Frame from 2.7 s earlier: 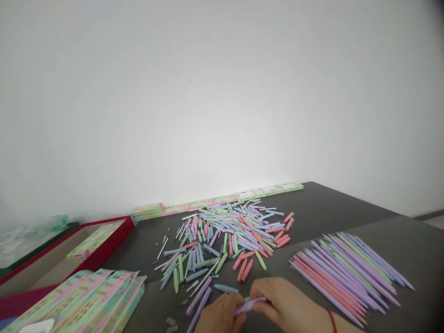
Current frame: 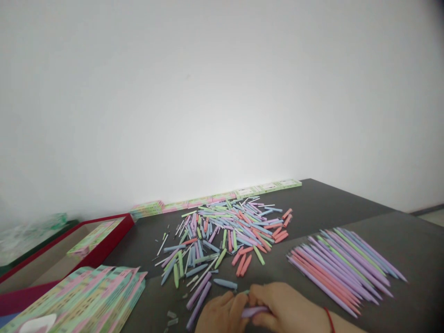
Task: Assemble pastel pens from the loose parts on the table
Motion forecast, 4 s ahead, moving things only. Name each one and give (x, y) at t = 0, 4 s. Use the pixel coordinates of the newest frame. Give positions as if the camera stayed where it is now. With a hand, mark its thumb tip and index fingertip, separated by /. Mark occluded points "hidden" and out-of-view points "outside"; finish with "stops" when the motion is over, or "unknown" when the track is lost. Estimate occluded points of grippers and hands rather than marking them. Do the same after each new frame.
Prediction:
purple pen barrel: (199, 304) (261, 312)
right hand: (255, 321)/(254, 322) (240, 273)/(237, 278)

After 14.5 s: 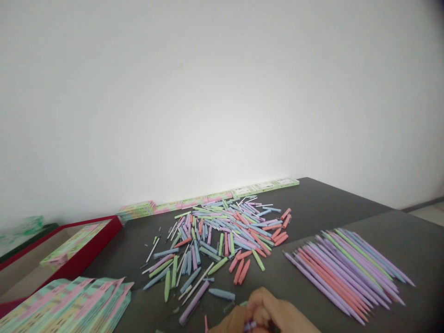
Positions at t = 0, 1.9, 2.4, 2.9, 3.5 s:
right hand: outside/(249, 320) (224, 249)/(222, 250) (229, 257)/(227, 258) (237, 270)/(232, 271) (252, 301)/(254, 299)

